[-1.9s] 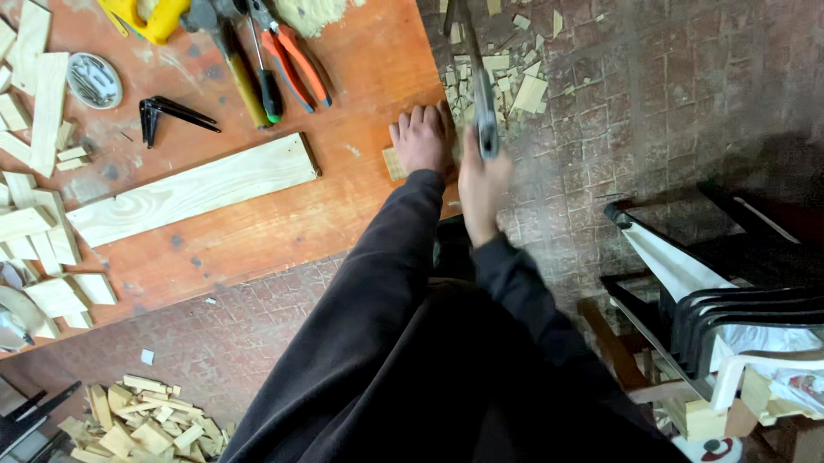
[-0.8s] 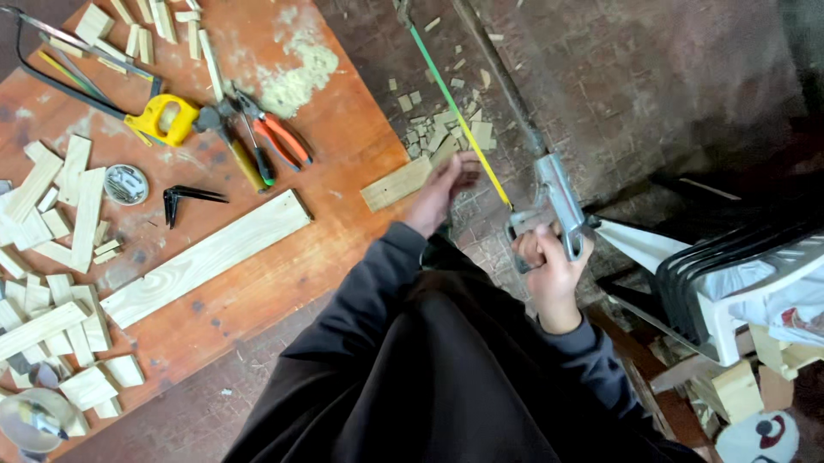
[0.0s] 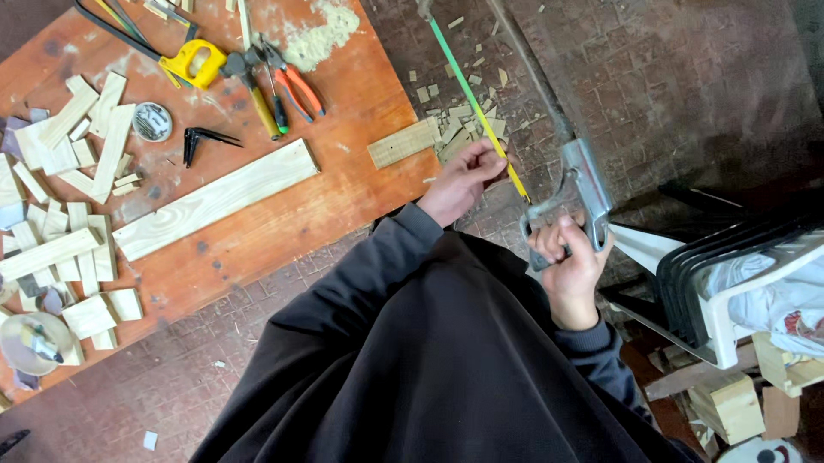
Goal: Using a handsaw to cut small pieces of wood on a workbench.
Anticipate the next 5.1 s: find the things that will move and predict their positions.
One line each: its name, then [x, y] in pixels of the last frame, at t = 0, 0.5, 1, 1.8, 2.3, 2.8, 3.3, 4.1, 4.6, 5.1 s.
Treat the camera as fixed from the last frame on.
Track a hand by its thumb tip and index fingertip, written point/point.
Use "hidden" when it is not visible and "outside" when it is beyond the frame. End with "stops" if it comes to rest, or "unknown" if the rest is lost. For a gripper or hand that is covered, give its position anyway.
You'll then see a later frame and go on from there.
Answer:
grey metal hacksaw with green-yellow blade: [530, 129] [553, 128] [558, 125] [451, 117] [430, 111] [426, 92] stops
left hand: [503, 162]/[508, 147] [504, 160]/[512, 140] [509, 175]/[518, 162] [415, 104]/[395, 81] [419, 106]/[397, 80] [418, 103]/[396, 81] [415, 103]/[402, 112] [416, 116]/[396, 106] [416, 114]/[408, 120] [411, 114]/[407, 124]
right hand: [563, 220]/[565, 244] [586, 219]/[584, 241] [593, 215]/[592, 237] [464, 169]/[468, 181] [445, 160]/[460, 181] [431, 133]/[442, 149] [433, 133]/[442, 148] [433, 137]/[444, 160] stops

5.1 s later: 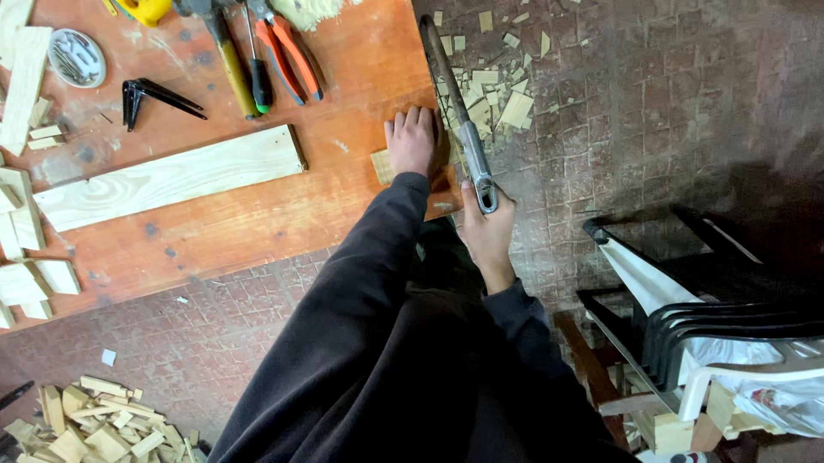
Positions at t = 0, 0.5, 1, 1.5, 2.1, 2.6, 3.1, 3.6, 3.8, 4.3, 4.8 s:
grey metal hacksaw with green-yellow blade: [461, 116] [452, 97] [467, 147] [450, 118] [465, 151] [446, 90] [460, 156] [451, 110] [447, 96] stops
left hand: [434, 115]/[426, 126] [437, 113]/[427, 126] [434, 112]/[424, 125] [429, 120]/[425, 122] [431, 115]/[422, 126] [418, 128]/[421, 119] [431, 119]/[422, 129] stops
right hand: [465, 183]/[470, 210] [456, 166]/[460, 192] [471, 217]/[475, 242] [454, 159]/[457, 189] [469, 200]/[472, 215] [439, 145]/[451, 167] [486, 244]/[475, 242] [469, 155]/[455, 178] [462, 145]/[450, 170] [460, 155]/[453, 176] [461, 163]/[452, 184]

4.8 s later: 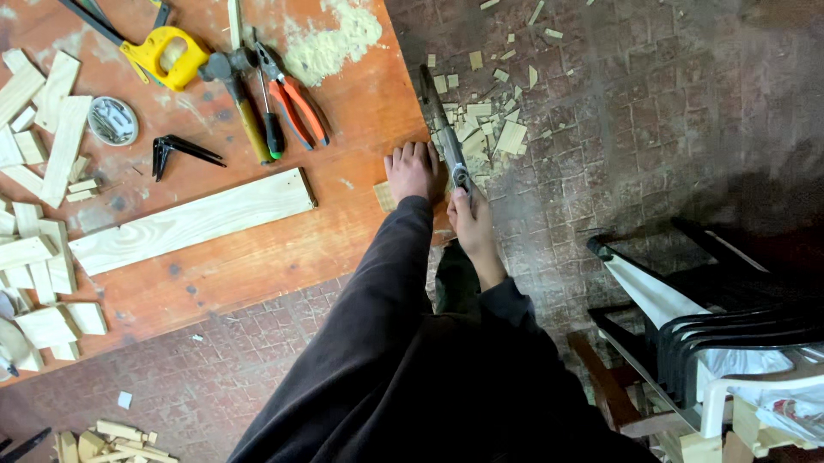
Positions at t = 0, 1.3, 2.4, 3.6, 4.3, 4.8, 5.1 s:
grey metal hacksaw with green-yellow blade: [443, 129] [442, 134] [466, 177] [463, 194] [457, 169] [468, 201] [461, 184]
left hand: [431, 147]/[424, 159] [437, 164]/[426, 150] [430, 147]/[423, 160] [427, 154]/[422, 159] [426, 141]/[421, 155] [425, 144]/[420, 154] [425, 150]/[421, 162]
right hand: [460, 188]/[453, 208] [464, 196]/[453, 220] [494, 233]/[472, 254] [472, 260]/[471, 260] [465, 228]/[468, 224] [492, 267]/[474, 282] [461, 248]/[471, 233]

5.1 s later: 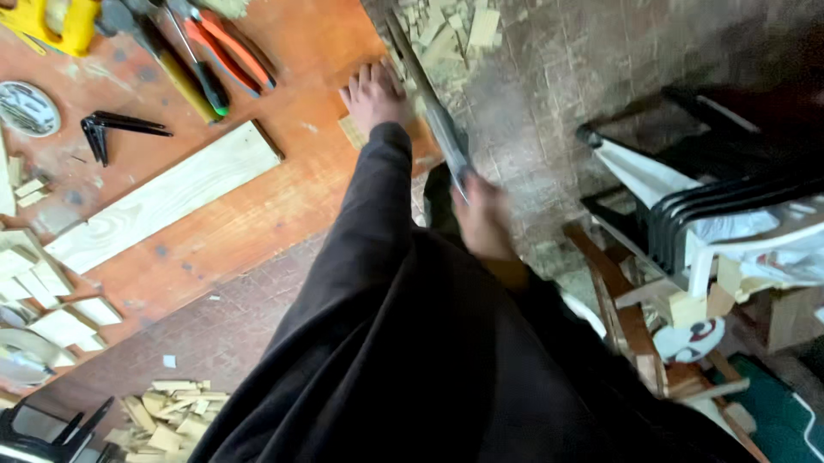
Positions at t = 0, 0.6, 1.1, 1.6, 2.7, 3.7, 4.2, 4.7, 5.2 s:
grey metal hacksaw with green-yellow blade: [430, 105] [421, 91] [396, 40] [441, 119] [403, 55] [423, 71] [406, 92] [427, 81] [401, 43]
left hand: [383, 70]/[382, 85] [379, 64]/[378, 77] [377, 57]/[378, 73] [379, 59]/[377, 73] [379, 64]/[378, 69] [390, 56]/[383, 69] [383, 53]/[380, 74] [381, 62]/[378, 73] [383, 55]/[382, 76]
right hand: [443, 177]/[450, 158] [458, 144]/[437, 165] [432, 90]/[425, 127] [483, 177]/[456, 209] [423, 86]/[415, 120] [453, 126]/[440, 138] [445, 127]/[435, 131] [451, 113]/[433, 143] [421, 86]/[418, 77]

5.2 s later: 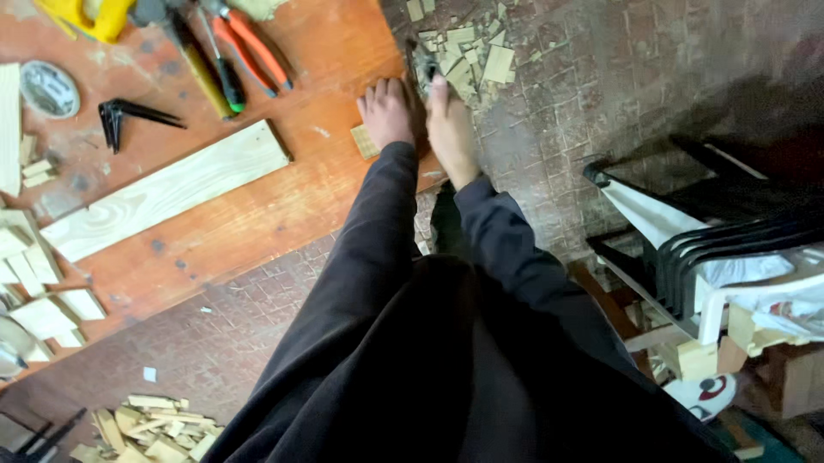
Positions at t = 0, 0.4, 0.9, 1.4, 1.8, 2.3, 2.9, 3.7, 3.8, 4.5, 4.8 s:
grey metal hacksaw with green-yellow blade: [425, 64] [433, 77] [432, 101] [445, 102] [447, 111] [440, 84] [428, 69] [463, 122] [465, 122] [464, 118] [445, 120]
right hand: [440, 106]/[438, 98] [462, 100]/[441, 128] [461, 144]/[452, 155] [449, 174]/[474, 134] [448, 176]/[472, 149] [481, 132]/[455, 145] [467, 116]/[462, 126] [521, 181]/[486, 203] [519, 181]/[483, 206] [490, 211]/[474, 228] [468, 218]/[477, 237]

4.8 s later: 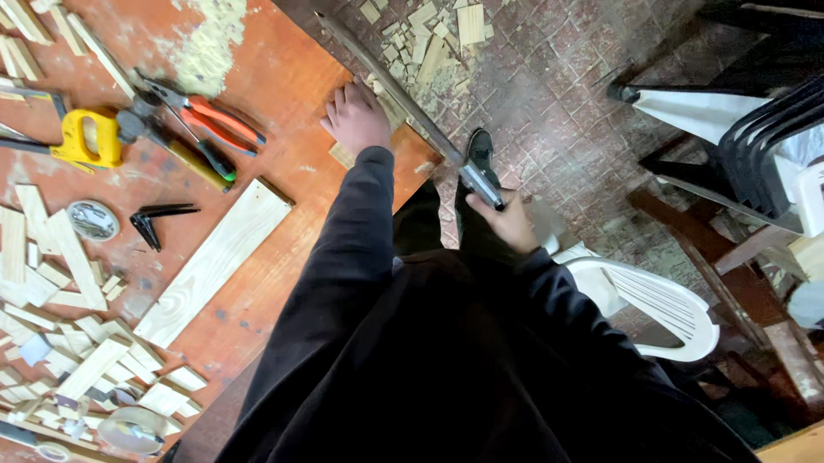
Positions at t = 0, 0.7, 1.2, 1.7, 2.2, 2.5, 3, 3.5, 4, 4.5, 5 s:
grey metal hacksaw with green-yellow blade: [412, 113] [396, 99] [397, 103] [413, 131] [427, 147] [396, 113] [363, 76] [397, 100] [436, 131] [545, 137] [568, 141]
short flat wooden board: [364, 134] [360, 141] [361, 137] [359, 140] [355, 138] [357, 138] [359, 136] [363, 136] [367, 135] [379, 123] [389, 122]
left hand: [358, 86]/[356, 95] [358, 90]/[359, 103] [357, 89]/[359, 104] [359, 91]/[357, 102] [353, 88]/[355, 100] [352, 90]/[356, 106] [361, 86]/[359, 100] [363, 90]/[362, 103] [378, 106]/[371, 102] [386, 123]/[344, 97] [376, 160]/[354, 128]
right hand: [470, 198]/[487, 213] [448, 181]/[467, 205] [453, 188]/[463, 211] [464, 209]/[471, 226] [471, 215]/[482, 236] [455, 189]/[468, 218] [384, 130]/[414, 164] [398, 144]/[428, 170] [433, 192]/[454, 214] [551, 206]/[560, 247] [582, 194]/[581, 236]

